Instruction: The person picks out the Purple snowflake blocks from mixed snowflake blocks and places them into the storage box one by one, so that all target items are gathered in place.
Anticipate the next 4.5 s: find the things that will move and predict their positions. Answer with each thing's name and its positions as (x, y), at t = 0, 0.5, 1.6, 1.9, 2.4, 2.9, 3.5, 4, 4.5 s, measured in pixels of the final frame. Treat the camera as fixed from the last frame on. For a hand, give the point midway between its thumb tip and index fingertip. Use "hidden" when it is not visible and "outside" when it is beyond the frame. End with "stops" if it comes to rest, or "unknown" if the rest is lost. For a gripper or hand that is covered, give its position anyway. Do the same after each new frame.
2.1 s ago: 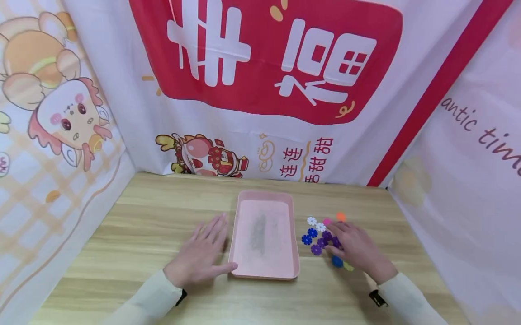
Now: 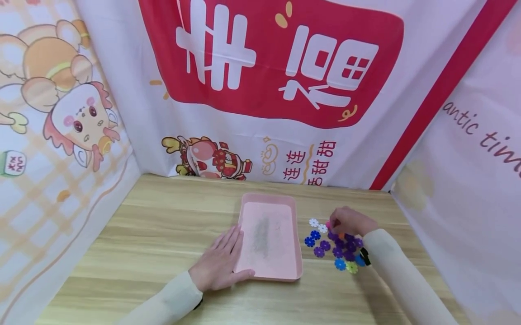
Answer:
purple snowflake block: (333, 235) (315, 224) (255, 247) (252, 254) (253, 261) stops
right hand: (327, 231) (311, 221) (252, 240) (248, 246) (249, 254) (255, 247) (290, 238) (313, 245) (315, 253)

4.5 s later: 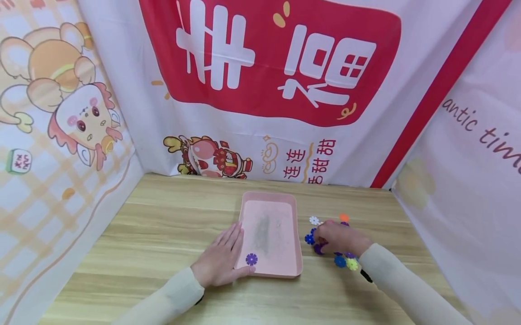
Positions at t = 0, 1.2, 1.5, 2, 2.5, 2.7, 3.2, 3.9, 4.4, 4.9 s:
purple snowflake block: (318, 248) (316, 247) (316, 247) (315, 247) (317, 248) (319, 247) (315, 232) (268, 232) (252, 240) (253, 243)
right hand: (315, 250) (313, 248) (313, 248) (312, 247) (313, 247) (315, 244) (311, 227) (264, 228) (249, 235) (249, 238)

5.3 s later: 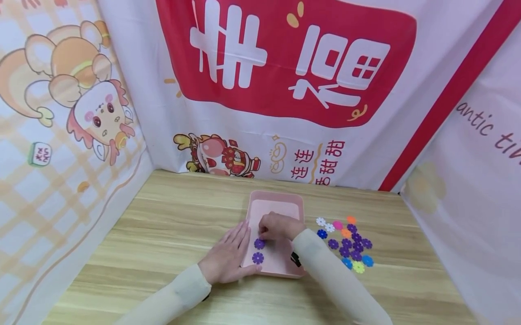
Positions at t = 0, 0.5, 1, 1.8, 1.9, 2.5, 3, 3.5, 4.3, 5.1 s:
purple snowflake block: (333, 244) (333, 244) (333, 244) (333, 244) (332, 242) (332, 240) (332, 236) (325, 221) (282, 215) (261, 229)
right hand: (256, 238) (262, 235) (300, 229) (326, 242) (326, 243) (325, 241) (327, 234) (323, 219) (279, 212) (257, 225)

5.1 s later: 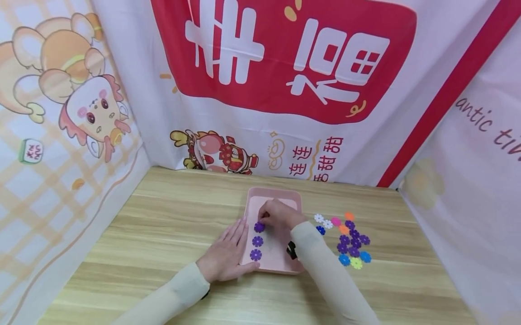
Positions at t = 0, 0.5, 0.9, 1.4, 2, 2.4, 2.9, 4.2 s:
right hand: (255, 223) (256, 223) (274, 217) (315, 225) (337, 248) (337, 250) (337, 249) (331, 253)

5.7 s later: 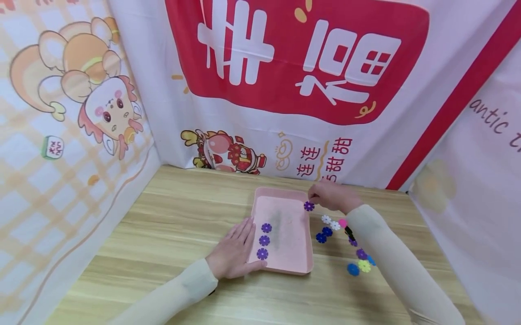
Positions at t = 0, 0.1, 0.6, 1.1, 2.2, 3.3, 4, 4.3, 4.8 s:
purple snowflake block: (309, 206) (302, 206) (277, 210) (269, 216) stops
right hand: (308, 204) (302, 203) (276, 207) (268, 210) (272, 211) (343, 241) (353, 254) (353, 254) (358, 253)

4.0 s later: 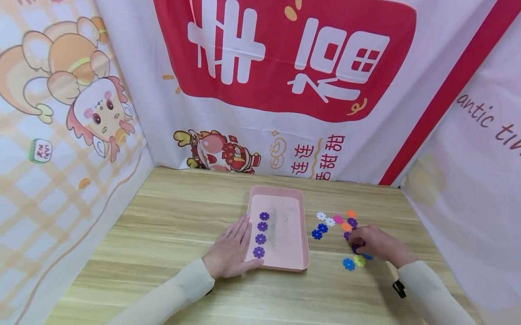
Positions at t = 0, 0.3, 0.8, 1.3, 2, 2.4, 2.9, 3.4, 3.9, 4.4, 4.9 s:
purple snowflake block: (357, 248) (357, 248) (357, 249) (342, 233) (295, 210) (276, 202) (266, 204) stops
right hand: (347, 249) (348, 249) (353, 249) (339, 229) (293, 206) (275, 200) (264, 201) (267, 203) (280, 196) (311, 198) (352, 222)

